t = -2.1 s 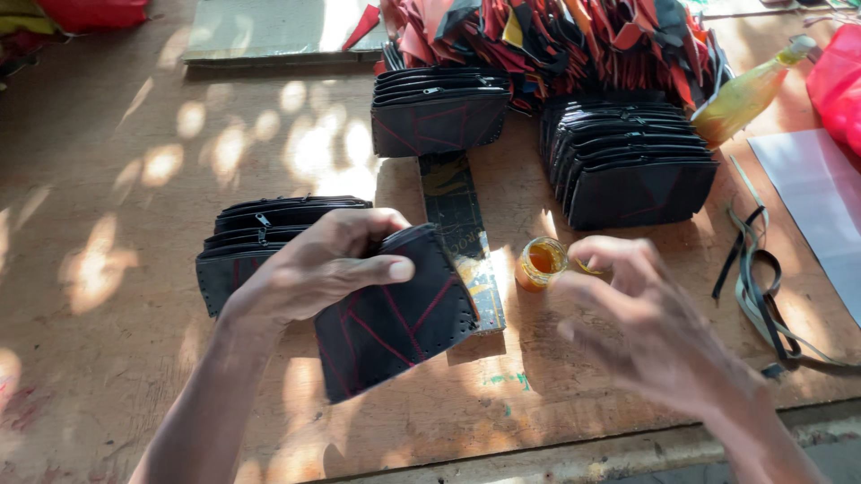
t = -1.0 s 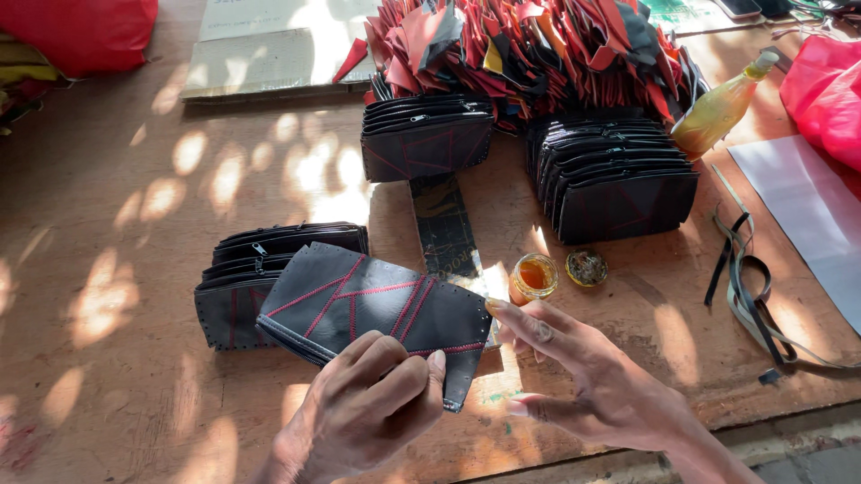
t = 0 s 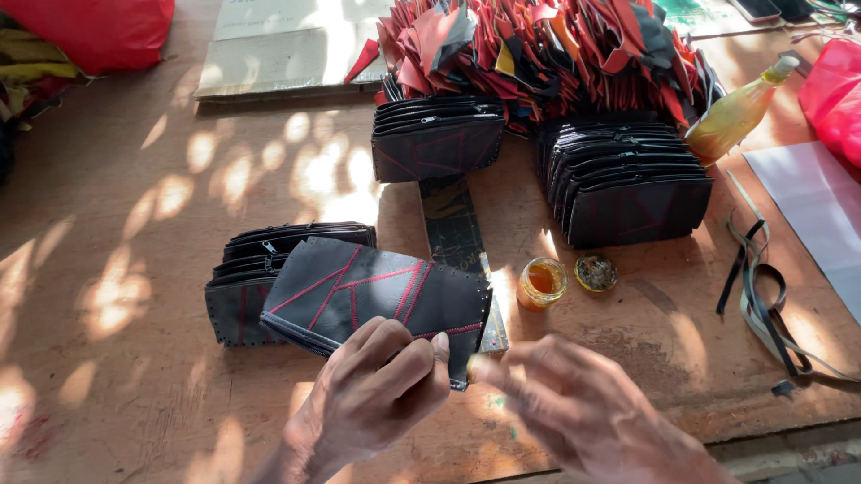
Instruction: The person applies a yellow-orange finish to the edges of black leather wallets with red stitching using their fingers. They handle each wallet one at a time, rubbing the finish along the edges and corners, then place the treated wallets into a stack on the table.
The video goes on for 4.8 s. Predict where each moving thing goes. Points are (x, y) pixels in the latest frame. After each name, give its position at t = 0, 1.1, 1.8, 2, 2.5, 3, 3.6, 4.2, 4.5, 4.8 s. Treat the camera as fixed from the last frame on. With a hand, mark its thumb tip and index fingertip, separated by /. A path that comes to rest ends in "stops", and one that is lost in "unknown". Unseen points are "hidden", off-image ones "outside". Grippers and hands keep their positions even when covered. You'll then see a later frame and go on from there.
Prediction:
black leather wallet with red stitching: (377, 302) (380, 293) (391, 304) (344, 307) (420, 382) (429, 392) (431, 393) (432, 392) (423, 390) (422, 388)
left hand: (439, 370)/(438, 352) (450, 352)/(450, 338) (440, 373)/(444, 347) (324, 318)/(315, 296) (407, 347)/(428, 321) (424, 386)/(444, 337) (426, 395)/(447, 345) (420, 397)/(441, 339) (416, 385)/(438, 337) (418, 381)/(436, 331)
right hand: (509, 406)/(481, 359) (520, 405)/(503, 371) (527, 367)/(518, 289) (593, 321)/(550, 296) (552, 330)/(532, 282) (621, 296)/(654, 216) (509, 432)/(492, 297) (492, 428)/(497, 329) (469, 418)/(466, 331) (477, 413)/(468, 349)

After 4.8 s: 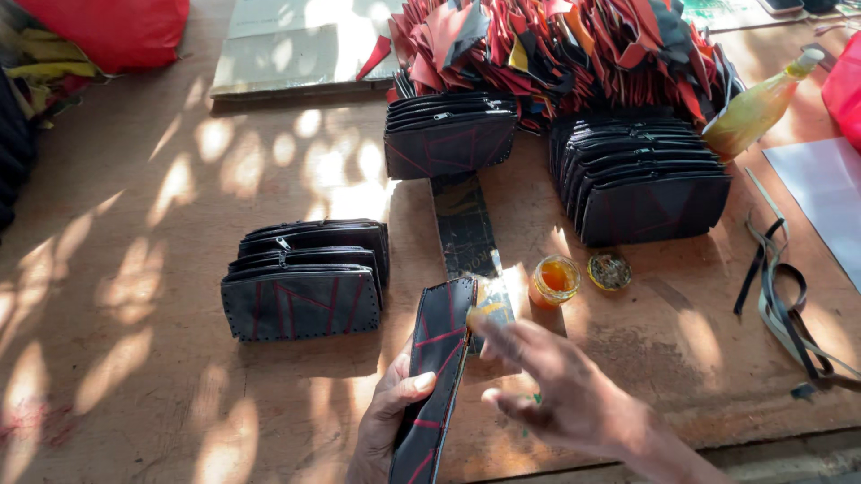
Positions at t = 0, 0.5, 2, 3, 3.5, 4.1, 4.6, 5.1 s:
black leather wallet with red stitching: (432, 384) (428, 389) (446, 349) (441, 332) (439, 317) (443, 325) (436, 341) (441, 343)
left hand: (429, 378)/(446, 328) (423, 391)/(449, 351) (433, 375)/(447, 316) (436, 361)/(446, 307) (437, 347)/(439, 289) (436, 354)/(447, 302) (424, 372)/(442, 311) (430, 369)/(449, 313)
right hand: (487, 410)/(479, 346) (477, 368)/(476, 298) (569, 331)/(553, 288) (501, 445)/(477, 372) (525, 416)/(491, 382) (528, 386)/(479, 357) (566, 317)/(574, 279) (530, 402)/(537, 301)

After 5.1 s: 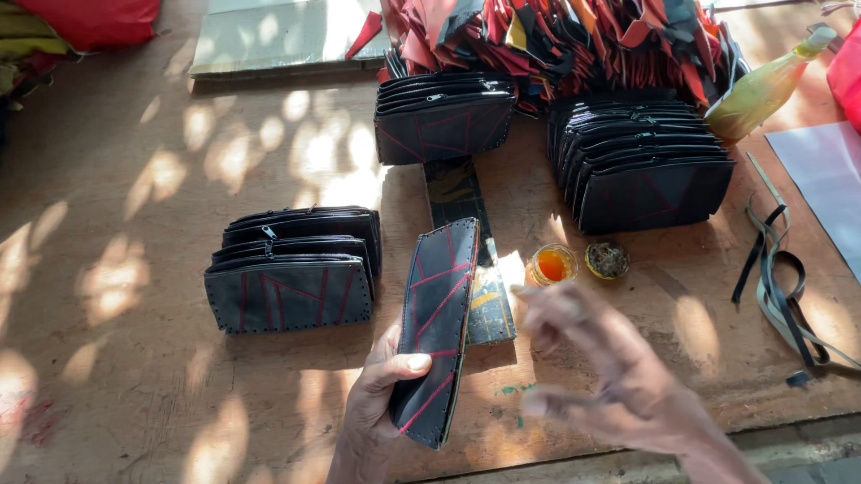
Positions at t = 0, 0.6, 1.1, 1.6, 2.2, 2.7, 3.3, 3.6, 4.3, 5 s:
black leather wallet with red stitching: (436, 333) (435, 310) (445, 356) (439, 371) (441, 375) (441, 369) (433, 362) (438, 359) (437, 338) (435, 315)
left hand: (424, 360)/(444, 303) (428, 340)/(440, 280) (432, 388)/(438, 298) (428, 418)/(414, 304) (427, 423)/(415, 303) (425, 419)/(416, 305) (425, 407)/(413, 293) (428, 402)/(413, 289) (432, 380)/(417, 272) (433, 354)/(414, 253)
right hand: (526, 395)/(534, 293) (487, 442)/(462, 391) (518, 354)/(502, 308) (547, 335)/(529, 290) (550, 345)/(528, 295) (546, 363)/(530, 288) (540, 405)/(500, 367) (536, 384)/(508, 326) (550, 388)/(504, 346) (538, 416)/(493, 400)

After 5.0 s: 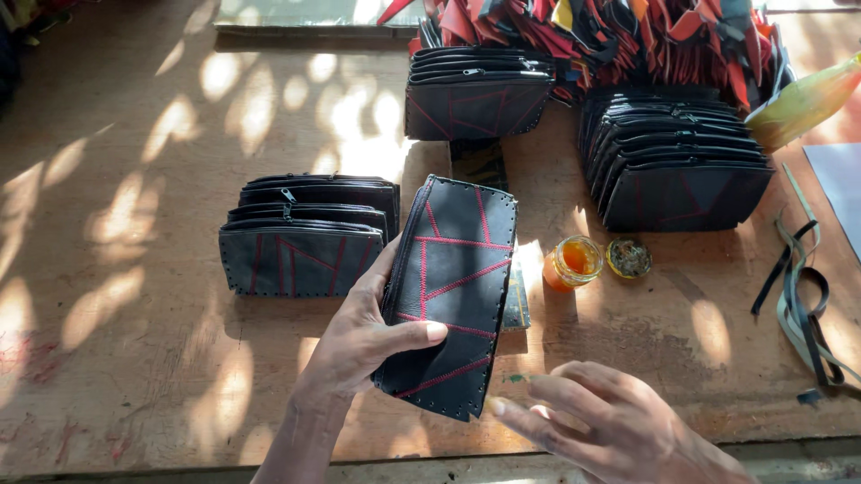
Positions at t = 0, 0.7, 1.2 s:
black leather wallet with red stitching: (449, 296) (441, 282) (363, 345)
left hand: (445, 335)/(432, 232) (438, 322)/(417, 220) (376, 325)/(378, 300)
right hand: (541, 406)/(499, 386) (543, 432)/(487, 398) (577, 315)/(571, 260)

